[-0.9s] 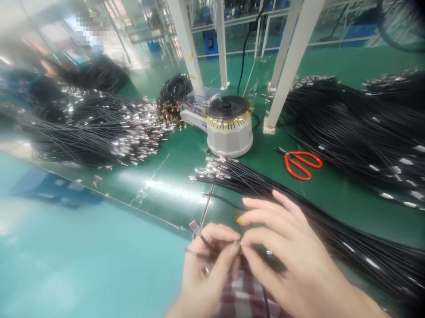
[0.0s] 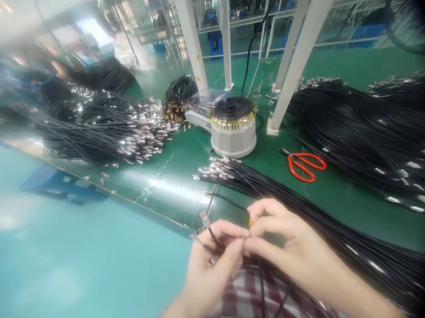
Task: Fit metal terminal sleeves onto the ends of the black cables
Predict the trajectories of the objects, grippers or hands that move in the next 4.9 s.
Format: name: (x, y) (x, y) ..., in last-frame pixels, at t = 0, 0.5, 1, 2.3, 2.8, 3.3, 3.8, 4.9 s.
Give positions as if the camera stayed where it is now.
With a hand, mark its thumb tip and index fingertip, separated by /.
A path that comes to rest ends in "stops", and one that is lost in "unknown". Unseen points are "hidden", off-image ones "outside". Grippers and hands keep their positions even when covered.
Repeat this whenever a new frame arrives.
small bunch of black cables with metal connectors: (224, 253) (217, 251) (210, 224) (219, 239) (222, 242) (220, 240) (221, 240) (225, 244)
piece of yellow tape: (250, 222) (260, 199) (269, 197) (254, 211) (253, 214) (251, 216) (250, 219) (247, 226)
left hand: (243, 238)/(245, 239) (230, 235)/(244, 259) (235, 222)/(241, 229) (247, 225)/(239, 221) (249, 225)/(244, 231) (245, 221)/(240, 225) (248, 226)/(244, 228) (253, 230)/(248, 237)
right hand: (246, 240)/(256, 255) (266, 214)/(264, 223) (274, 215)/(272, 217) (260, 195)/(257, 194) (258, 203)/(254, 210) (247, 221)/(250, 232) (250, 221)/(256, 231) (247, 223)/(255, 231)

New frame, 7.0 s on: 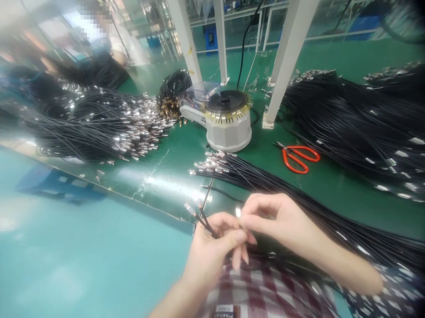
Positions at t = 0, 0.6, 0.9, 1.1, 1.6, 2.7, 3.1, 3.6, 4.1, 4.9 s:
small bunch of black cables with metal connectors: (220, 240) (219, 236) (218, 235) (217, 236) (217, 248) (284, 191) (279, 198) (294, 199) (290, 208) (223, 199)
loose bundle of black cables: hidden hidden hidden hidden hidden (281, 290) (290, 264) (275, 285) (254, 286) hidden
left hand: (247, 232)/(242, 239) (243, 224)/(248, 233) (242, 222)/(246, 229) (242, 219)/(245, 235) (241, 234)/(248, 258) (284, 306)/(277, 303) (281, 262)/(279, 250) (257, 282)/(257, 273) (239, 303)/(243, 288) (211, 187)/(227, 183)
right hand: (237, 222)/(248, 231) (233, 209)/(239, 219) (227, 209)/(232, 218) (231, 210)/(233, 221) (227, 216)/(220, 216) (270, 187)/(265, 189) (266, 190)/(262, 191) (282, 185)/(275, 189) (280, 199)/(274, 203) (234, 206)/(228, 227)

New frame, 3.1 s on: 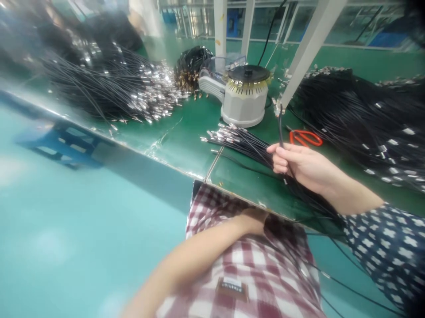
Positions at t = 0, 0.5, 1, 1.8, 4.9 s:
small bunch of black cables with metal connectors: (284, 156) (298, 154) (295, 155) (237, 147) (220, 160)
loose bundle of black cables: (276, 231) (263, 239) (247, 233) hidden hidden
left hand: (268, 229)/(268, 221) (248, 235)/(248, 231) (232, 242)/(236, 234) (229, 134)/(240, 139) (243, 147)/(242, 160)
right hand: (273, 150)/(269, 152) (291, 140)/(282, 147) (288, 146)/(281, 153) (248, 151)/(238, 169) (267, 124)/(249, 135)

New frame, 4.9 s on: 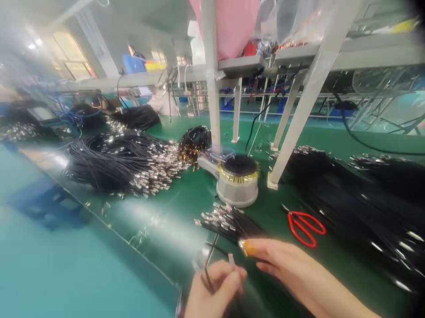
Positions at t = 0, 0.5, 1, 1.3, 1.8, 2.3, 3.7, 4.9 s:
small bunch of black cables with metal connectors: (216, 290) (219, 306) (223, 306) (228, 310) (229, 311) (229, 310) (225, 306) (224, 309)
piece of yellow tape: (251, 251) (250, 277) (257, 270) (249, 281) (244, 286) (244, 285) (245, 289) (239, 280)
piece of yellow tape: (248, 244) (250, 258) (257, 256) (250, 264) (248, 267) (249, 270) hidden hidden
left hand: (242, 275)/(243, 282) (248, 283)/(242, 289) (244, 284)/(239, 277) (254, 297)/(240, 302) (253, 296)/(241, 306) (251, 296)/(240, 303) (241, 278)/(247, 303) (245, 283)/(246, 299)
right hand: (265, 248)/(248, 249) (261, 283)/(249, 281) (256, 273)/(259, 283) (249, 284)/(253, 294) (245, 285)/(251, 297) (247, 286)/(253, 298) (256, 272)/(246, 276) (242, 280)/(257, 309)

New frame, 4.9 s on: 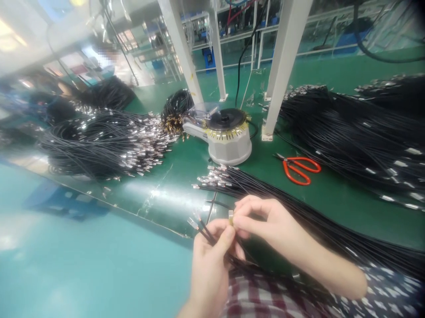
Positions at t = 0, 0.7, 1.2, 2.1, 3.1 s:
piece of yellow tape: (232, 222) (232, 222) (231, 221) (239, 232) hidden
left hand: (237, 223)/(239, 234) (242, 228)/(231, 241) (240, 225)/(233, 239) (243, 233)/(244, 243) (244, 231)/(252, 241)
right hand: (234, 221)/(249, 239) (234, 220)/(241, 237) (234, 218)/(246, 239) (237, 217)/(238, 224) (236, 219)/(243, 236)

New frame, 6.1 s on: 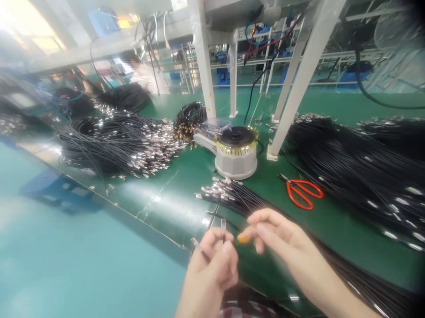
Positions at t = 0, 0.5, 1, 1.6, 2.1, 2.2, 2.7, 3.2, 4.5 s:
small bunch of black cables with metal connectors: (216, 256) (218, 261) (213, 256) (221, 269) (221, 271) (222, 271) (223, 272) (219, 265) (220, 271)
piece of yellow tape: (243, 239) (244, 239) (245, 238) (236, 247) (236, 246) (236, 247) (235, 246) (236, 243) (239, 248)
left hand: (231, 239)/(230, 243) (241, 243)/(234, 255) (228, 236)/(228, 241) (240, 253)/(233, 258) (241, 254)/(234, 261) (241, 254)/(234, 261) (242, 254)/(235, 258) (230, 240)/(233, 263) (235, 250)/(230, 259)
right hand: (255, 223)/(250, 226) (248, 242)/(244, 236) (246, 236)/(252, 250) (238, 244)/(246, 255) (238, 244)/(246, 256) (238, 243)/(246, 255) (238, 243)/(246, 255) (239, 239)/(244, 259) (238, 246)/(244, 257)

